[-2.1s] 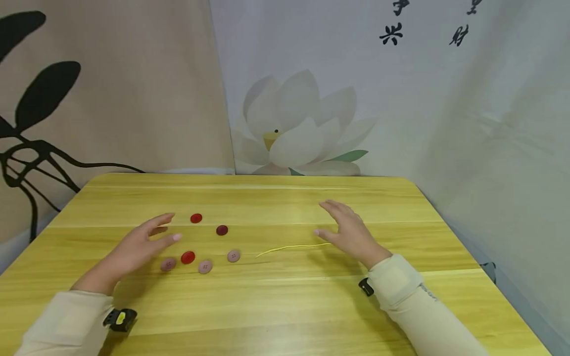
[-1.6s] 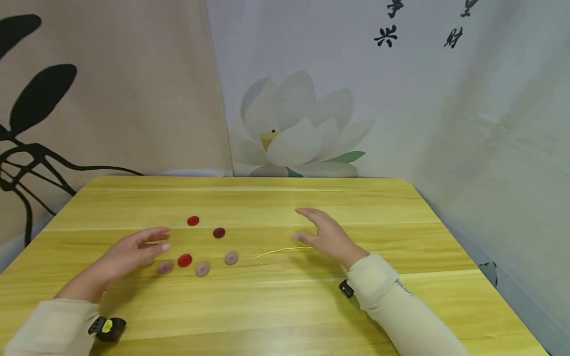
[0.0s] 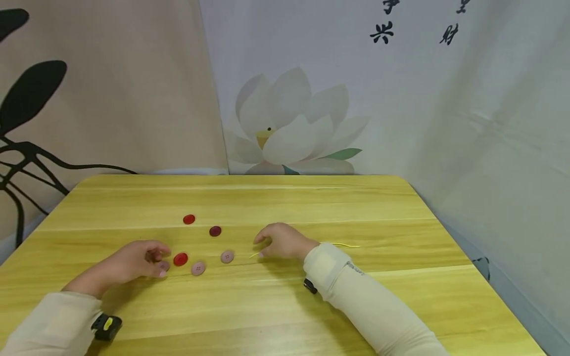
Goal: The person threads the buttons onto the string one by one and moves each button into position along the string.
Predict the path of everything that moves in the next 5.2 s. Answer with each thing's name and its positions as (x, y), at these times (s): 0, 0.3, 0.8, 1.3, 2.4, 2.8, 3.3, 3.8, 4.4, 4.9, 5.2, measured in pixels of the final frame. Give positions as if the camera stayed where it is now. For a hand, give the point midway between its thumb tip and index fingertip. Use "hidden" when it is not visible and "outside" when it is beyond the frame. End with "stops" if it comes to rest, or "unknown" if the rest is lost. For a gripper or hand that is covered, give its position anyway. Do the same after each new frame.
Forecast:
pale pink button: (163, 266) (163, 266) (164, 267) (164, 267) (167, 253) (181, 242) (199, 228) (215, 220) (235, 220) (249, 227) (257, 231)
left hand: (164, 262) (163, 267) (162, 269) (162, 271) (167, 256) (181, 246) (198, 231) (212, 222) (231, 220) (245, 228) (254, 232)
right hand: (251, 251) (250, 254) (251, 257) (251, 258) (251, 254) (254, 256) (256, 248) (258, 242) (261, 237) (267, 236) (270, 238)

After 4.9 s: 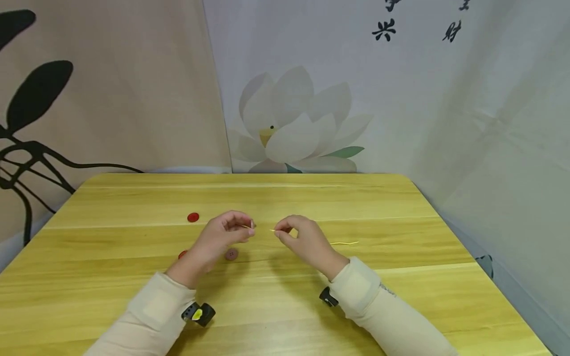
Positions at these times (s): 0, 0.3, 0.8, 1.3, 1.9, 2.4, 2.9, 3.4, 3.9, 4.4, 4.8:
pale pink button: (252, 224) (260, 229) (268, 232) (270, 232) stops
left hand: (248, 226) (256, 230) (263, 235) (266, 235) stops

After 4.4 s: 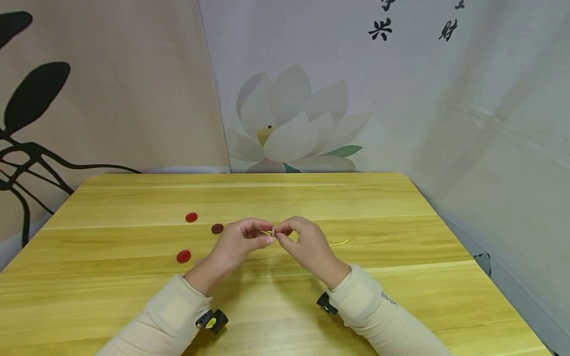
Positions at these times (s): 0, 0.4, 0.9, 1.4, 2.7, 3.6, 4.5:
yellow string: (332, 244) (333, 244) (283, 240) (283, 240) (284, 240) (290, 240) (282, 235)
pale pink button: (273, 232) (272, 231) (272, 231) (273, 231) (274, 234) (280, 237) (291, 239)
left hand: (268, 233) (266, 234) (266, 234) (266, 234) (264, 232) (257, 230) (253, 227)
right hand: (271, 235) (270, 235) (266, 232) (265, 235) (266, 237) (272, 238) (284, 239)

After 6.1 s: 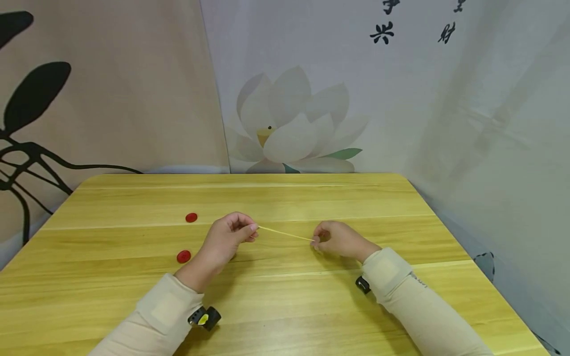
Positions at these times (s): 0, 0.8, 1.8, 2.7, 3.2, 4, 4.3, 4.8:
yellow string: (298, 237) (299, 238) (300, 242) (287, 245) (286, 240) (288, 235) (292, 235) (294, 234)
left hand: (251, 227) (252, 225) (255, 227) (258, 230) (261, 232) (255, 228) (244, 221) (216, 214)
right hand: (309, 244) (311, 246) (297, 230) (274, 230) (266, 234) (266, 236) (269, 236) (272, 235)

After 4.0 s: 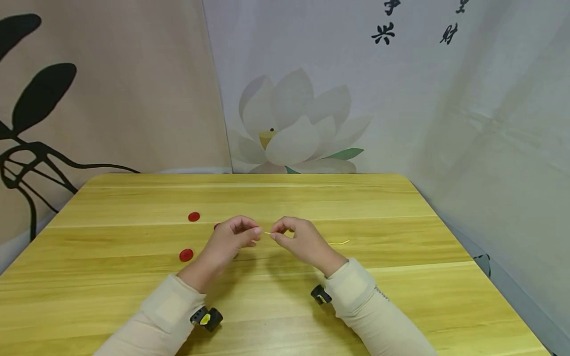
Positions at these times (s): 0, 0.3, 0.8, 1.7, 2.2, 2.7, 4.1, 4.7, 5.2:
yellow string: (288, 235) (291, 235) (294, 234) (296, 235) stops
red button: (186, 255) (186, 255) (186, 255) (186, 255) (186, 255) (186, 255) (188, 254) (191, 250) (192, 243)
left hand: (255, 228) (243, 221) (216, 213) (188, 226) (182, 235) (184, 243) (184, 257) (186, 253) (189, 246)
right hand: (266, 235) (269, 236) (272, 235) (274, 236) stops

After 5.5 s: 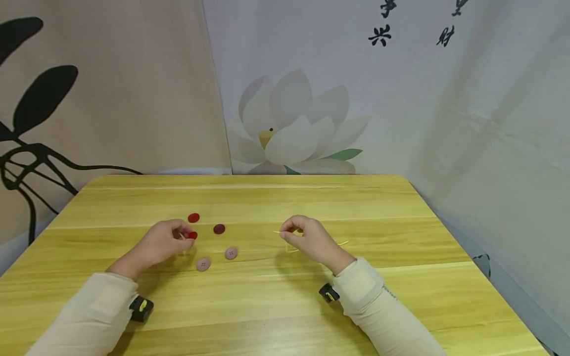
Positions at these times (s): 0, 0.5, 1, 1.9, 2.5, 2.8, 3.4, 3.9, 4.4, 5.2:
red button: (192, 235) (200, 223) (217, 219) (247, 227) (262, 229) (266, 230) (272, 233) (272, 234) (274, 233) (277, 232)
left hand: (190, 238) (197, 226) (214, 221) (243, 229) (257, 231) (262, 233) (267, 236) (268, 237) (270, 235) (272, 234)

